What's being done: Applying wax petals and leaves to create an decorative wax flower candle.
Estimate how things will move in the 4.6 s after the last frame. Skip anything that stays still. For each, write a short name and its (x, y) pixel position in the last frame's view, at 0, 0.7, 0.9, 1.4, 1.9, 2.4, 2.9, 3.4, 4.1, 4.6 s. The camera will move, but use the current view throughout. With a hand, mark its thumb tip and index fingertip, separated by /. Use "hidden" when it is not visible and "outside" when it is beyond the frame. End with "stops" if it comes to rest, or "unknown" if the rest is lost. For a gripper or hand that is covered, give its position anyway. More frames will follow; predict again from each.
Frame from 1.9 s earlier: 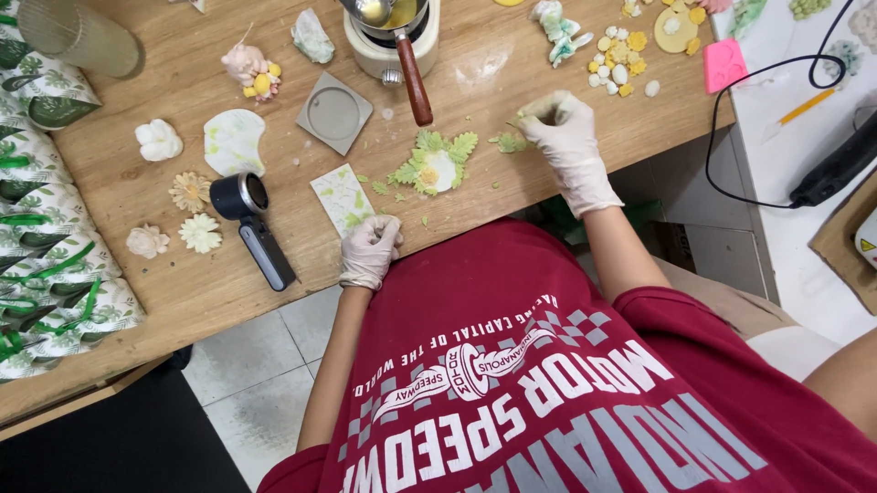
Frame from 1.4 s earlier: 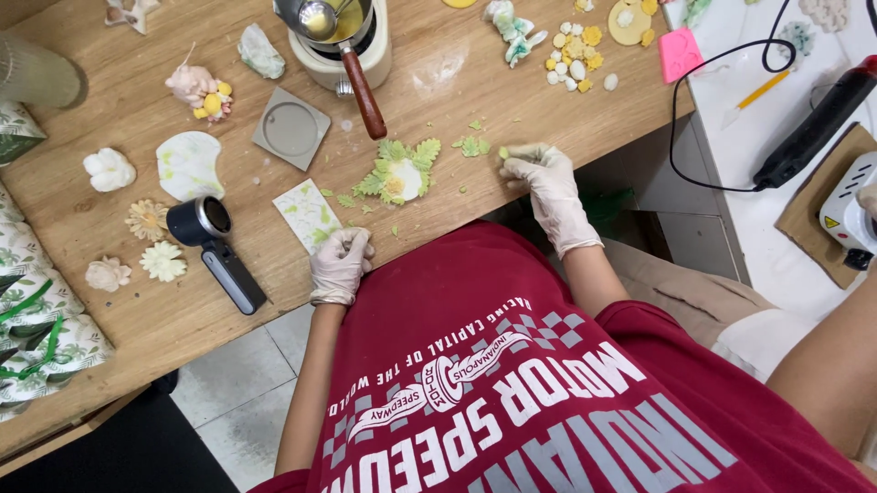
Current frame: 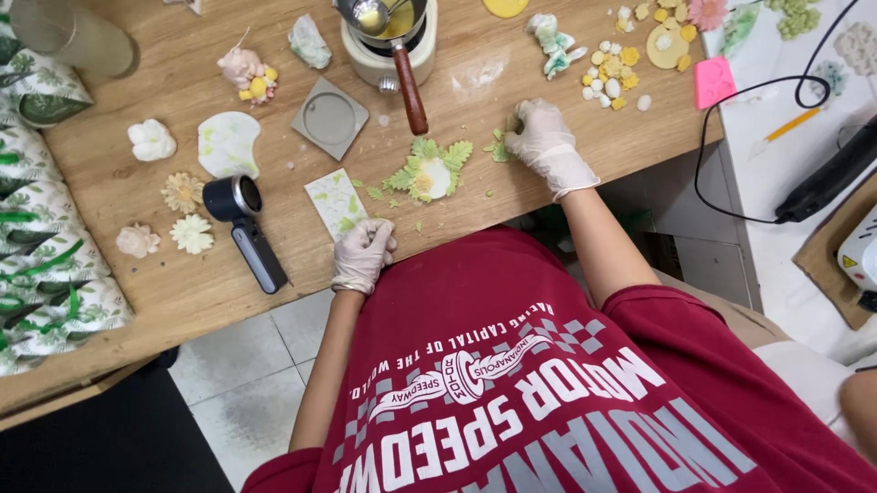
small green wax leaf: (388, 183) (388, 183) (388, 183) (388, 183) (388, 201) (396, 215) (426, 231) (434, 235) (434, 238) (427, 211)
left hand: (390, 225)/(391, 230) (355, 245)/(344, 237) (364, 233)/(341, 212) (394, 211)/(384, 189) (395, 212)/(383, 200) (396, 222)/(387, 219) (418, 237)/(422, 219) (428, 234)/(421, 211) (427, 235)/(418, 217) (421, 220)/(410, 204)
right hand: (510, 138)/(516, 131) (536, 149)/(540, 139) (523, 185)/(528, 177) (525, 192)/(528, 184) (523, 190)/(525, 182) (522, 192)/(527, 182) (439, 224)/(438, 220) (437, 225)/(433, 230) (434, 231)/(431, 235) (430, 213)/(428, 213)

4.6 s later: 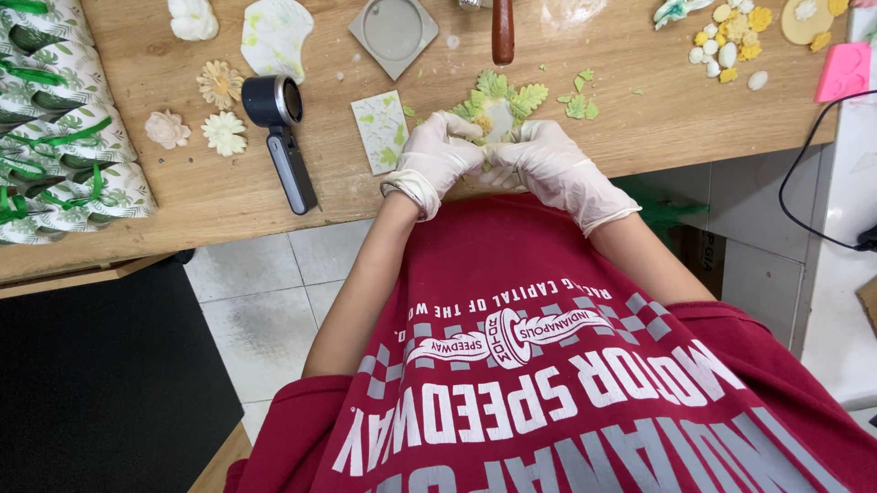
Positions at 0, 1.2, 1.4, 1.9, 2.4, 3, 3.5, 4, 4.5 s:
left hand: (478, 157)/(469, 137) (476, 171)/(465, 172) (476, 169)/(466, 171) (482, 167)/(470, 170) (481, 167)/(470, 170) (482, 171)/(469, 173) (482, 171)/(470, 173) (482, 168)/(471, 170) (481, 163)/(476, 168)
right hand: (492, 151)/(487, 150) (558, 137)/(571, 141) (553, 143)/(560, 147) (558, 147)/(562, 149) (559, 145)/(565, 147) (544, 157)/(546, 155) (544, 159)/(547, 158) (570, 105)/(570, 112) outside

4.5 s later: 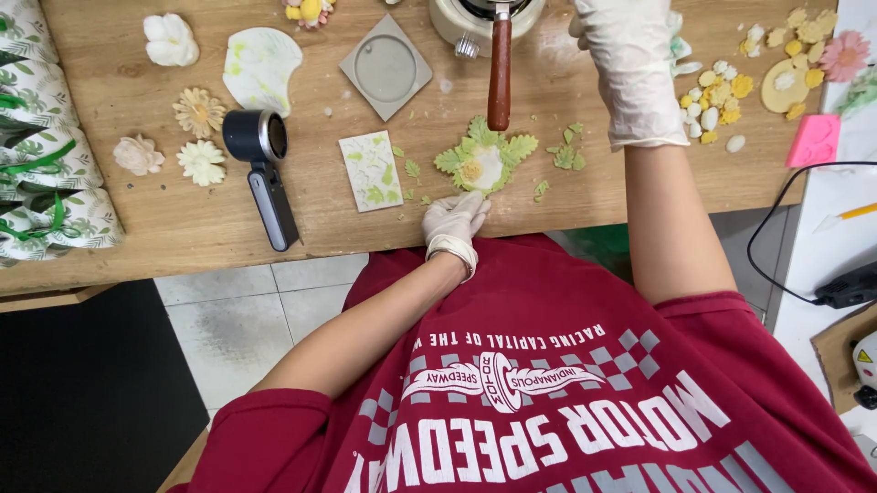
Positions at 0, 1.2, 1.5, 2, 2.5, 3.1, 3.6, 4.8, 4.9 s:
metal spoon: hidden outside outside outside (533, 182) (495, 204) stops
small green wax leaf: (484, 193) (423, 215) stops
left hand: (477, 193)/(472, 197) (411, 217)/(406, 214) stops
right hand: outside/(590, 0) outside outside outside (599, 204)/(592, 197) (540, 209)/(533, 202) (542, 204)/(534, 200) (550, 193)/(536, 194) (550, 193)/(535, 193)

